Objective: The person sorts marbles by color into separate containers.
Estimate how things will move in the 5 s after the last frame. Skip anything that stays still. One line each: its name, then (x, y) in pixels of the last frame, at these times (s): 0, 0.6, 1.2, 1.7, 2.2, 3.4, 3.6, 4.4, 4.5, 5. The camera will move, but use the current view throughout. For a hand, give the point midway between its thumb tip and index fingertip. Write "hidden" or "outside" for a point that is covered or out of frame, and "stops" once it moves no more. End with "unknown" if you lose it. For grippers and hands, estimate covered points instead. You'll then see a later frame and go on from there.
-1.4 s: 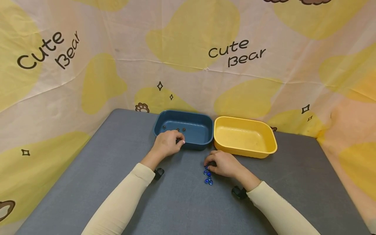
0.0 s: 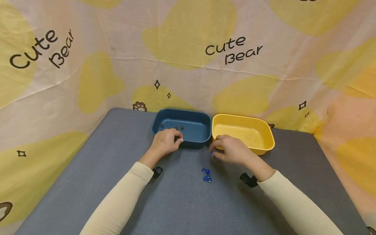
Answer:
blue glass marble: (212, 153) (218, 147) (218, 136) (221, 133) (222, 132) (226, 134) (226, 135) (226, 135) (220, 136) (220, 136)
right hand: (210, 154) (213, 147) (216, 138) (218, 134) (220, 132) (224, 134) (225, 135) (225, 135) (225, 134) (227, 132)

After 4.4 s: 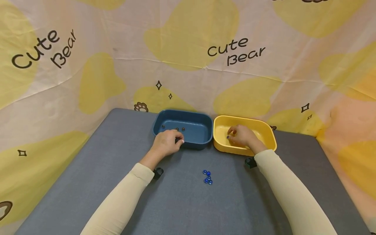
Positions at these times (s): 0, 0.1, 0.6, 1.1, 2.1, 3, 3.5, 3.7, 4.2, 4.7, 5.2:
blue glass marble: (209, 173) (209, 173) (209, 173) (209, 173) (209, 173) (208, 173) (209, 172) (210, 170) (213, 162) (216, 154) (224, 143)
right hand: (227, 136) (227, 136) (229, 134) (227, 140) (208, 169) (207, 174) (207, 172) (208, 170) (211, 164) (215, 155) (222, 144)

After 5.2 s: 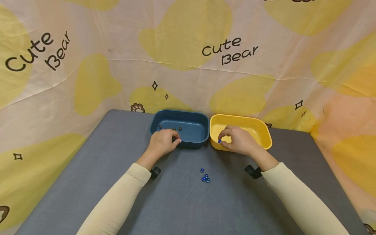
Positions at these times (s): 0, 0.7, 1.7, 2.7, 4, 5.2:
blue glass marble: (220, 141) (228, 137) (230, 139) (232, 142) hidden hidden
right hand: (218, 143) (227, 138) (230, 139) (227, 135) (230, 140) (208, 163)

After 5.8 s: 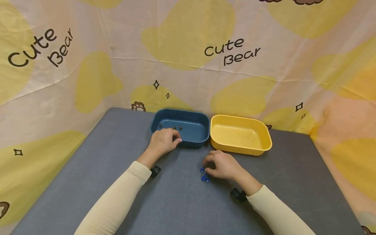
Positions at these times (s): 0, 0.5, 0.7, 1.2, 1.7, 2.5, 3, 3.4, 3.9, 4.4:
blue glass marble: (202, 170) (202, 170) (202, 170) (202, 170) (204, 165) (212, 149) (218, 137) (221, 134) (225, 137) (226, 137)
right hand: (202, 169) (200, 170) (200, 170) (200, 171) (203, 165) (209, 150) (215, 138) (218, 135) (223, 137) (224, 137)

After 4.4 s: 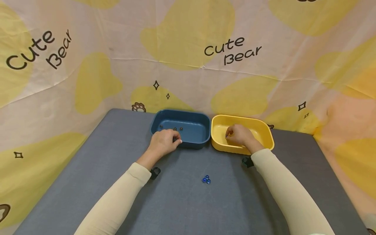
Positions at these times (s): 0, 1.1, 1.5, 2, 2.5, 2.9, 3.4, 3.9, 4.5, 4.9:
blue glass marble: (209, 181) (209, 181) (209, 181) (209, 181) (209, 181) (209, 181) (208, 182) (208, 181) (210, 178) (212, 171)
right hand: (225, 138) (228, 135) (229, 139) (224, 151) (213, 170) (209, 179) (208, 182) (207, 183) (209, 179) (210, 172)

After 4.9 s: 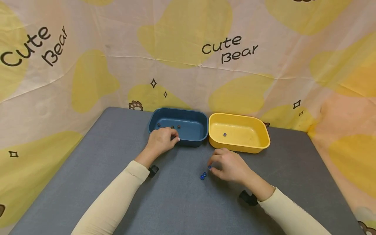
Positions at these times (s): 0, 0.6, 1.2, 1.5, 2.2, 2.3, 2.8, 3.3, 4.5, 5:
blue glass marble: (210, 168) (215, 151) (222, 138) (225, 134) (230, 132) (230, 133) stops
right hand: (208, 169) (213, 152) (220, 140) (224, 135) (229, 133) (228, 133) (228, 135) (228, 135) (229, 133) (231, 134)

